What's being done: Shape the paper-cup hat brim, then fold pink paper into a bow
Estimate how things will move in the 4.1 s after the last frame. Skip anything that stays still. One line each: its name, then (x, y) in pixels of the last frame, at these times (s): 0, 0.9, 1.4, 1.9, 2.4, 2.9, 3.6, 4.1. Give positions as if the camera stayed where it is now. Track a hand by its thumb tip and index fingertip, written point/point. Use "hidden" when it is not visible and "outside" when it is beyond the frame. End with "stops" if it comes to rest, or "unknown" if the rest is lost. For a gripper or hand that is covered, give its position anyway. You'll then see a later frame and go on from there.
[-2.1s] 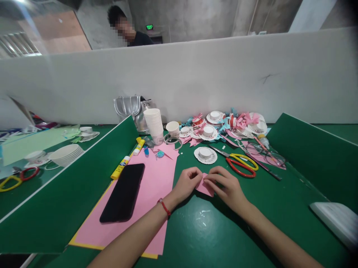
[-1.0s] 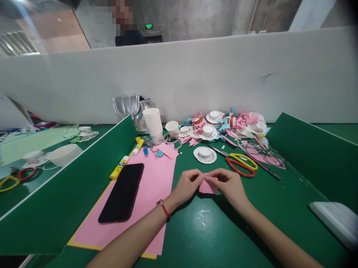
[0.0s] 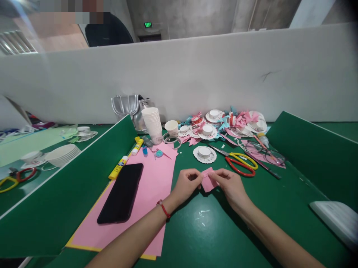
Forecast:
left hand: (205, 175)/(204, 185) (204, 173)/(201, 182) (205, 174)/(204, 181) (207, 176)/(204, 184) (205, 175)/(203, 181) (204, 182)/(205, 185) (203, 173)/(203, 178) (202, 171)/(201, 178)
right hand: (209, 173)/(211, 177) (208, 173)/(212, 171) (209, 174)/(212, 173) (208, 173)/(209, 175) (212, 172)/(217, 170) (207, 181)/(207, 182) (209, 175)/(210, 178) (210, 174)/(211, 175)

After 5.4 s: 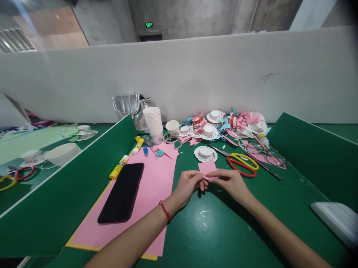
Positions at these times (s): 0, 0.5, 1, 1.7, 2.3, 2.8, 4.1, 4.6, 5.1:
small folded pink paper: (208, 170) (208, 169) (208, 170) (210, 170) (211, 171) (211, 172) (205, 179) (204, 183) (204, 182)
left hand: (206, 174)/(207, 183) (206, 176)/(206, 182) (207, 177)/(206, 185) (211, 179)/(206, 185) (206, 182)/(207, 175) (206, 177)/(209, 178) (205, 176)/(207, 179) (205, 177)/(204, 179) (204, 173)/(203, 176)
right hand: (209, 180)/(206, 176) (209, 180)/(209, 178) (208, 178)/(210, 179) (208, 178)/(212, 180) (210, 178)/(215, 179) (211, 173)/(210, 170) (211, 177)/(208, 180) (210, 178)/(209, 184) (209, 178)/(213, 187)

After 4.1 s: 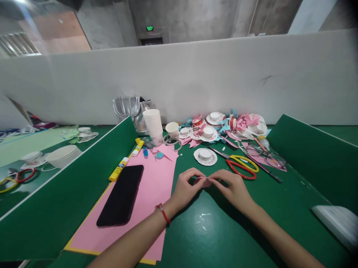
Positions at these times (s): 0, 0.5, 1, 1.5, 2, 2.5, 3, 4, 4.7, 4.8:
small folded pink paper: (205, 182) (203, 185) (203, 185) (207, 188) (204, 190) (205, 189) (205, 186) (203, 182) (202, 184) (201, 179)
left hand: (204, 179)/(206, 181) (205, 179)/(204, 182) (204, 176)/(203, 179) (207, 180)/(209, 185) (205, 179)/(203, 185) (205, 181)/(206, 186) (205, 178)/(205, 181) (201, 172)/(201, 174) (202, 173)/(203, 176) (196, 168)/(196, 170)
right hand: (211, 180)/(208, 182) (210, 181)/(209, 186) (208, 181)/(213, 189) (210, 181)/(210, 186) (209, 181)/(214, 190) (209, 183)/(209, 187) (213, 181)/(212, 184) stops

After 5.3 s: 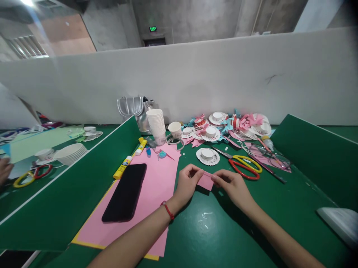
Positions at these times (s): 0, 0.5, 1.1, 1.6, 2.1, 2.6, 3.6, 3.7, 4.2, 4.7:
small folded pink paper: (205, 181) (208, 173) (210, 185) (208, 189) (208, 189) (211, 183) (210, 184) stops
left hand: (203, 170)/(202, 175) (208, 174)/(206, 182) (209, 176)/(210, 184) (208, 177)/(206, 186) (207, 174)/(205, 185) (209, 175)/(212, 181) (207, 177)/(209, 180) (207, 177)/(210, 181) (207, 176)/(208, 180) (209, 178)/(212, 180)
right hand: (212, 176)/(210, 181) (211, 184)/(212, 191) (212, 176)/(209, 177) (212, 182)/(207, 182) (214, 184)/(204, 182) (211, 176)/(211, 176) (211, 179)/(210, 178) (211, 179)/(211, 179) (210, 178)/(209, 181) (212, 179)/(211, 182)

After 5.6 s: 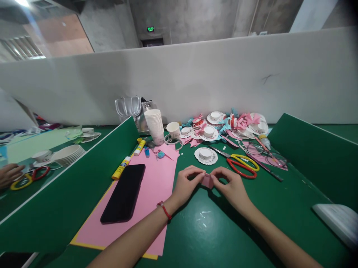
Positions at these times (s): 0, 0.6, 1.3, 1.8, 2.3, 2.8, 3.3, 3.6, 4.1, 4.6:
small folded pink paper: (207, 181) (208, 189) (207, 177) (206, 174) (207, 178) (208, 179) (210, 183) (209, 183) (216, 177) (209, 169)
left hand: (204, 174)/(207, 176) (206, 179)/(208, 183) (204, 175)/(205, 176) (203, 177)/(203, 185) (204, 178)/(209, 182) (205, 178)/(207, 184) (206, 183)/(209, 188) (203, 180)/(204, 186) (206, 179)/(207, 183) (201, 174)/(201, 178)
right hand: (210, 176)/(210, 179) (210, 181)/(210, 184) (212, 175)/(215, 175) (215, 178)/(220, 184) (209, 179)/(209, 181) (210, 177)/(213, 182) (209, 183)/(210, 186) (215, 178)/(216, 180) (209, 182)/(207, 179) (213, 176)/(216, 172)

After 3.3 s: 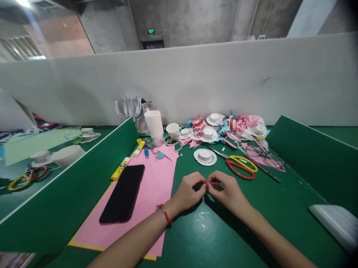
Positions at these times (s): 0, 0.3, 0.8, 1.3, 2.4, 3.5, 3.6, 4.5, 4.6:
small folded pink paper: (209, 184) (208, 184) (215, 178) (209, 170) (208, 176) (206, 177) (206, 176) (202, 175) (203, 174)
left hand: (205, 184)/(208, 189) (202, 181)/(203, 187) (205, 180)/(207, 184) (201, 175)/(200, 179) (204, 175)/(206, 176) (208, 178)/(209, 174) (209, 179)/(210, 175) (208, 181)/(205, 173) (209, 182)/(203, 172)
right hand: (209, 184)/(209, 187) (214, 179)/(215, 181) (208, 183)/(207, 180) (212, 177)/(215, 173) (214, 171)/(210, 175) (206, 183)/(208, 176) (206, 184)/(208, 177) (208, 176)/(215, 177) (209, 175)/(215, 174)

